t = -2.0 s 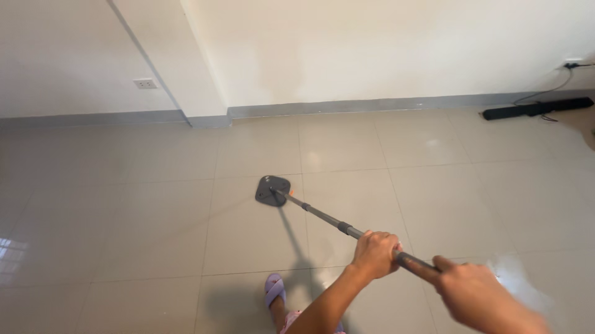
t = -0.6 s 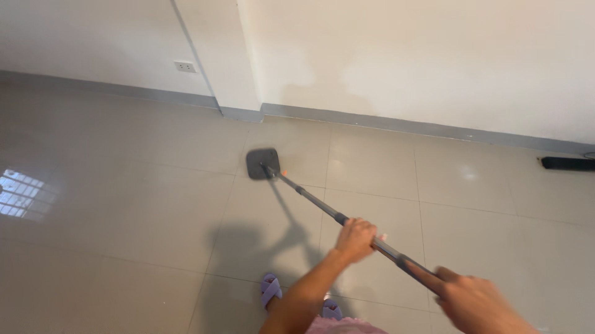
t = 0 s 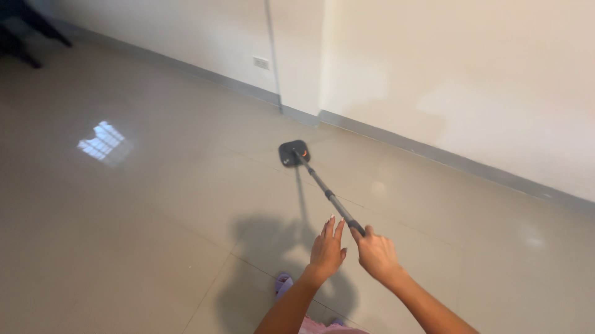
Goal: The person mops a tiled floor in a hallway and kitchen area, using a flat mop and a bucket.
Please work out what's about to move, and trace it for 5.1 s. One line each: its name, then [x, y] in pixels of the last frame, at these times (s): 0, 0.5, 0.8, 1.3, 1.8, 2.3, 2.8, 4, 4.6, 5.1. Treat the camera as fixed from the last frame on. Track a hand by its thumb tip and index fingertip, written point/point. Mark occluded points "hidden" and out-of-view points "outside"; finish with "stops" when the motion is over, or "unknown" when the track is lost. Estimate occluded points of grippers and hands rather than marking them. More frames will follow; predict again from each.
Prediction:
gray flat mop with telescopic handle: [321, 183] [291, 178] [329, 210] [293, 197] [256, 139] [281, 136] [291, 159] [207, 160] [175, 157] [181, 133]
left hand: [344, 251]/[341, 220] [320, 248]/[321, 217] [410, 256]/[405, 257] [340, 250]/[336, 249] [264, 217]/[253, 191] [328, 179]/[321, 172] [355, 184]/[349, 186] [262, 205]/[262, 199] [224, 186]/[216, 190] [172, 188]/[168, 161]
right hand: [368, 249]/[355, 228] [336, 254]/[323, 224] [444, 311]/[412, 268] [352, 288]/[337, 266] [292, 197]/[283, 178] [346, 202]/[327, 178] [376, 210]/[359, 198] [265, 222]/[249, 197] [222, 213]/[212, 192] [218, 183]/[214, 165]

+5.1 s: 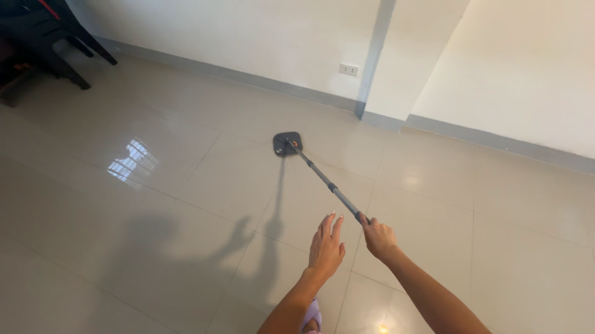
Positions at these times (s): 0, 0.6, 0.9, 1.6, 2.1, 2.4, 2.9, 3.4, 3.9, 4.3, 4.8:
gray flat mop with telescopic handle: [321, 175] [324, 229] [330, 254] [281, 178] [268, 216] [286, 256] [261, 230] [230, 162] [216, 183] [223, 227] [196, 199]
left hand: [342, 245]/[340, 215] [379, 279]/[370, 280] [395, 305]/[394, 309] [284, 281]/[279, 250] [298, 280]/[302, 267] [359, 315]/[354, 319] [298, 280]/[298, 266] [225, 256]/[222, 227] [239, 236]/[241, 227] [282, 272]/[278, 277] [230, 243]/[231, 228]
right hand: [371, 233]/[363, 212] outside/[387, 299] outside [322, 234]/[319, 218] [313, 321]/[309, 284] outside [312, 329]/[302, 301] [260, 213]/[258, 196] [243, 266]/[240, 238] [283, 328]/[269, 285] [231, 273]/[223, 252]

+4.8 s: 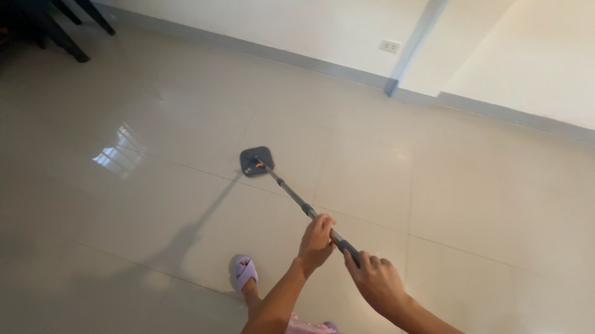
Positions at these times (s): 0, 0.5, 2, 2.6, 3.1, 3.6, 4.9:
gray flat mop with telescopic handle: [294, 196] [245, 146] [194, 149] [200, 146] [217, 174] [224, 200] [151, 172]
left hand: [335, 238]/[333, 223] [257, 222]/[247, 194] [216, 214]/[208, 189] [204, 214]/[197, 186] [260, 218]/[255, 214] [285, 233]/[278, 239] [201, 217]/[196, 199]
right hand: [363, 269]/[350, 248] [275, 199]/[271, 185] [242, 207]/[233, 191] [237, 220]/[231, 198] [279, 258]/[264, 229] [293, 268]/[285, 245] [170, 258]/[169, 225]

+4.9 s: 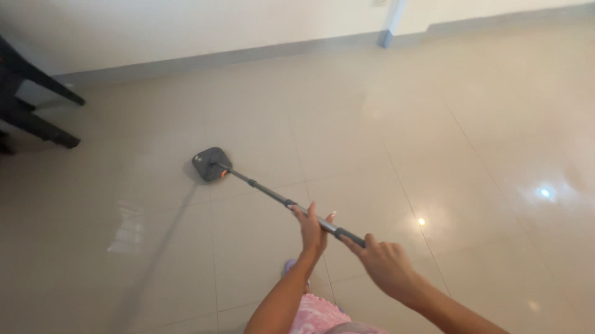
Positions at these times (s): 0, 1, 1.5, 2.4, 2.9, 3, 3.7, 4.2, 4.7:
gray flat mop with telescopic handle: [271, 193] [265, 162] [240, 160] [215, 98] [184, 99] [164, 104] [175, 125] [202, 69] [132, 69]
left hand: [335, 215]/[313, 201] [260, 246]/[244, 224] [259, 258]/[260, 239] [189, 179]/[189, 161] [209, 166]/[206, 131] [201, 149]/[196, 126] [192, 183]/[198, 161] [189, 151]/[186, 128] [197, 139]/[187, 108]
right hand: [370, 256]/[344, 229] [296, 217]/[294, 208] [279, 248]/[282, 236] [241, 143]/[238, 134] [203, 163]/[206, 148] [176, 170]/[178, 151] [157, 190]/[157, 187] [213, 110]/[218, 102] [181, 67]/[187, 82]

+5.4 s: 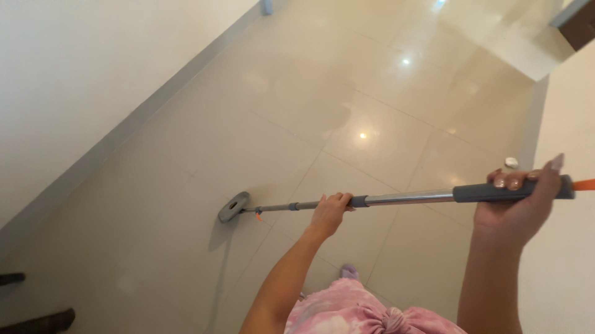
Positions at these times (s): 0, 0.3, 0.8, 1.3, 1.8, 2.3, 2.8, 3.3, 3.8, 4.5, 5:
gray flat mop with telescopic handle: [316, 204] [328, 191] [341, 183] [344, 145] [339, 166] [316, 170] [256, 153] [277, 158] [338, 197] [256, 166] [232, 153]
left hand: [352, 207]/[350, 200] [354, 199]/[351, 195] [359, 198]/[356, 192] [362, 160]/[355, 160] [351, 185]/[353, 181] [336, 201]/[324, 181] [305, 232]/[288, 215] [322, 201]/[324, 181] [405, 212]/[394, 218] [315, 217]/[298, 199] [277, 187]/[260, 162]
right hand: [557, 172]/[531, 195] [518, 168]/[513, 180] [481, 193]/[491, 194] [474, 192]/[481, 171] [449, 214]/[448, 197] [406, 220]/[390, 201] [309, 180]/[305, 171] [355, 206]/[342, 190] [495, 255]/[451, 232] [324, 195]/[312, 186] [304, 198]/[286, 181]

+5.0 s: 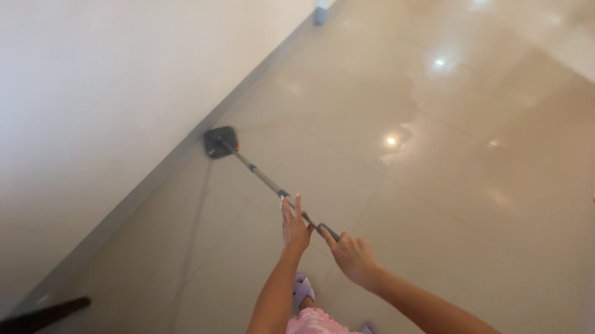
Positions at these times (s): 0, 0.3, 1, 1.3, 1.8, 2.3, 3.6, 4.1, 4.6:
gray flat mop with telescopic handle: [268, 182] [333, 162] [386, 177] [346, 157] [293, 110] [313, 102] [407, 117] [419, 80] [435, 68]
left hand: [312, 225]/[297, 195] [397, 206]/[386, 184] [428, 231]/[420, 234] [370, 204]/[376, 197] [306, 173]/[303, 145] [343, 156]/[338, 134] [395, 180]/[399, 154] [402, 140]/[410, 116] [424, 112]/[423, 89]
right hand: [343, 251]/[325, 226] [435, 248]/[413, 215] [460, 294]/[453, 260] [397, 252]/[390, 230] [312, 178]/[311, 164] [352, 179]/[346, 154] [401, 186]/[405, 172] [411, 135]/[413, 128] [428, 118]/[428, 111]

